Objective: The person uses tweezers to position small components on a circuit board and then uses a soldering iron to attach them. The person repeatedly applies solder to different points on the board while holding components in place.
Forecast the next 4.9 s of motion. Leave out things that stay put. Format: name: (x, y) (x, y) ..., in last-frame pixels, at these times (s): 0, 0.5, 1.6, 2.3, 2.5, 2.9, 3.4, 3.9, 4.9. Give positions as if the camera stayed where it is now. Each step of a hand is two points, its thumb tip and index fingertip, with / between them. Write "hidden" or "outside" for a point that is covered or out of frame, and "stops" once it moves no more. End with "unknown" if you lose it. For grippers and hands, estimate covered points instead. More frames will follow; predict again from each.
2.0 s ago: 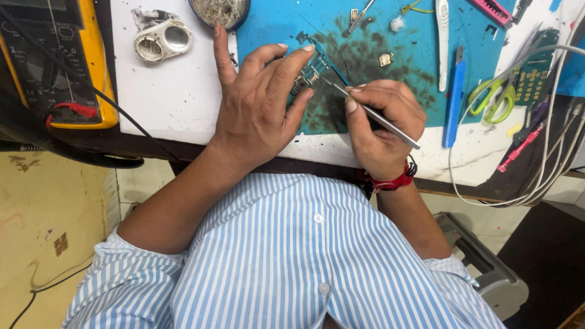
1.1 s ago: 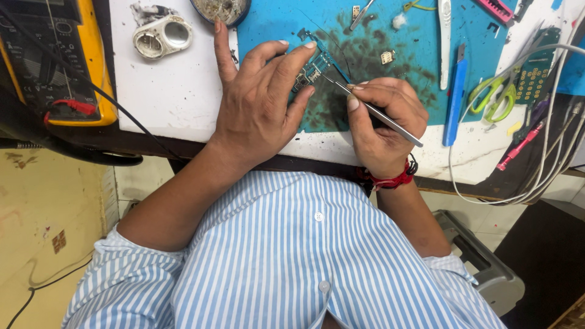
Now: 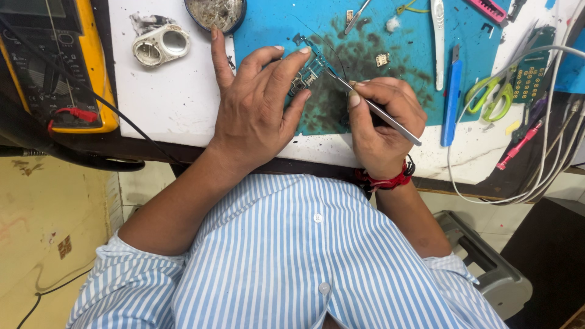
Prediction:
right hand: (356, 93)/(359, 86) (358, 92)/(361, 85) (358, 91)/(361, 83) (352, 93)/(355, 84) (353, 92)/(357, 82) (352, 91)/(356, 82) (350, 90)/(353, 81) (347, 92)/(351, 83) (340, 94)/(345, 84)

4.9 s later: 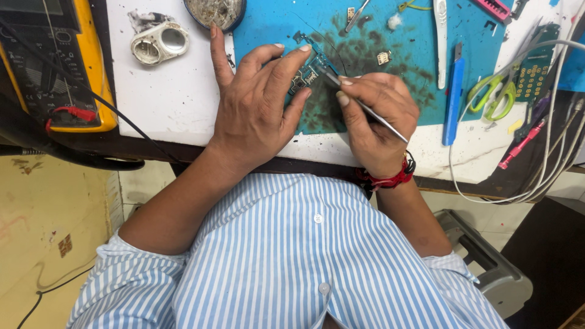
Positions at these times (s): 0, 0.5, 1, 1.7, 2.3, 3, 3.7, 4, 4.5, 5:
metal tweezers: (363, 106) (360, 105) (359, 106) (365, 102) (362, 105) (376, 104) (398, 107) (393, 109) (405, 98) (377, 101)
left hand: (306, 90)/(302, 50) (305, 90)/(301, 51) (305, 90)/(301, 51) (306, 91)/(300, 50) (306, 91)/(301, 50) (309, 95)/(305, 53) (322, 120)/(312, 112) (329, 139)/(296, 123) (326, 140)/(285, 128) (316, 103)/(298, 55)
right hand: (340, 93)/(345, 84) (337, 96)/(341, 86) (335, 97)/(340, 88) (342, 90)/(346, 78) (339, 94)/(344, 83) (356, 97)/(363, 84) (383, 101)/(386, 96) (372, 102)/(378, 96) (391, 93)/(394, 83) (358, 93)/(367, 81)

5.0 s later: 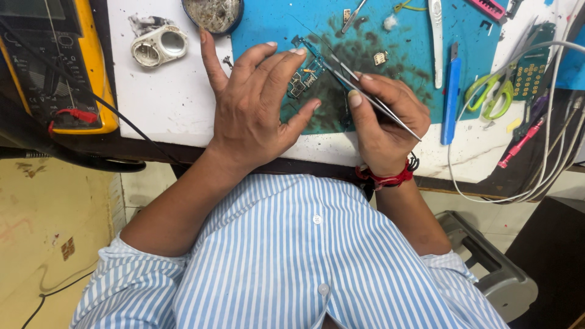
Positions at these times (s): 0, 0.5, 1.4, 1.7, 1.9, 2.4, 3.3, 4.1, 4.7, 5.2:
metal tweezers: (375, 101) (368, 104) (370, 103) (367, 104) (366, 104) (371, 107) (375, 108) (376, 118) (386, 114) (365, 134)
left hand: (315, 103)/(296, 55) (316, 104)/(304, 58) (316, 106)/(303, 57) (317, 106)/(304, 57) (316, 105)/(303, 56) (315, 104)/(303, 57) (317, 107)/(306, 70) (328, 128)/(315, 121) (311, 137)/(285, 118) (315, 110)/(293, 58)
right hand: (356, 93)/(364, 80) (351, 95)/(353, 88) (354, 92)/(358, 84) (352, 95)/(354, 86) (350, 96)/(352, 87) (353, 97)/(356, 90) (359, 95)/(365, 89) (348, 118)/(355, 106) (369, 116)/(371, 104) (355, 138)/(361, 110)

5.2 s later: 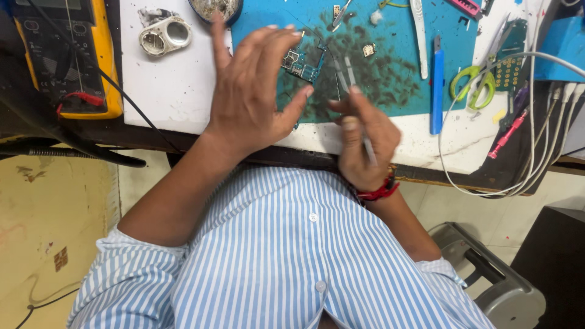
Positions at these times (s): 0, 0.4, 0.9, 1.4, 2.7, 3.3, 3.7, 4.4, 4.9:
metal tweezers: (357, 111) (375, 100) (358, 97) (357, 94) (354, 93) (355, 92) (354, 96) (349, 96) (347, 96)
blue-green phone circuit board: (303, 60) (319, 55) (320, 52) stops
left hand: (310, 92)/(288, 40) (308, 93)/(302, 33) (310, 83)/(301, 29) (309, 80)/(300, 25) (313, 77)/(303, 21) (311, 77)/(301, 24) stops
right hand: (348, 115)/(352, 86) (364, 90)/(374, 69) (340, 90)/(348, 71) (337, 84)/(345, 68) (336, 83)/(342, 68) (338, 82)/(345, 68) (335, 84)/(341, 71) (332, 87)/(337, 74) (329, 88)/(335, 73)

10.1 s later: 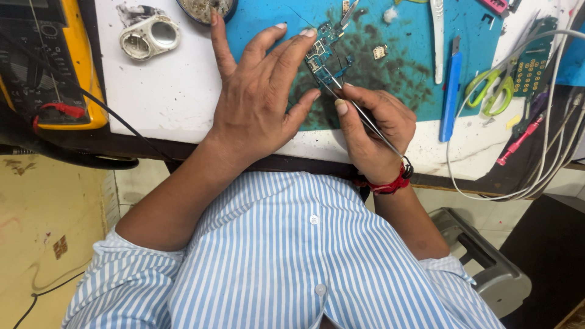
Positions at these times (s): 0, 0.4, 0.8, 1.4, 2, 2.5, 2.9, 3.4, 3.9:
metal tweezers: (360, 112) (359, 112) (367, 115) (378, 123) (385, 102) (368, 111) stops
left hand: (314, 94)/(305, 36) (316, 94)/(305, 38) (319, 98)/(311, 44) (323, 120)/(312, 110) (308, 83)/(302, 62) (320, 102)/(307, 44) stops
right hand: (341, 102)/(346, 85) (341, 102)/(345, 87) (352, 106)/(362, 87) (363, 116)/(374, 99) (366, 94)/(382, 74) (347, 97)/(349, 87) stops

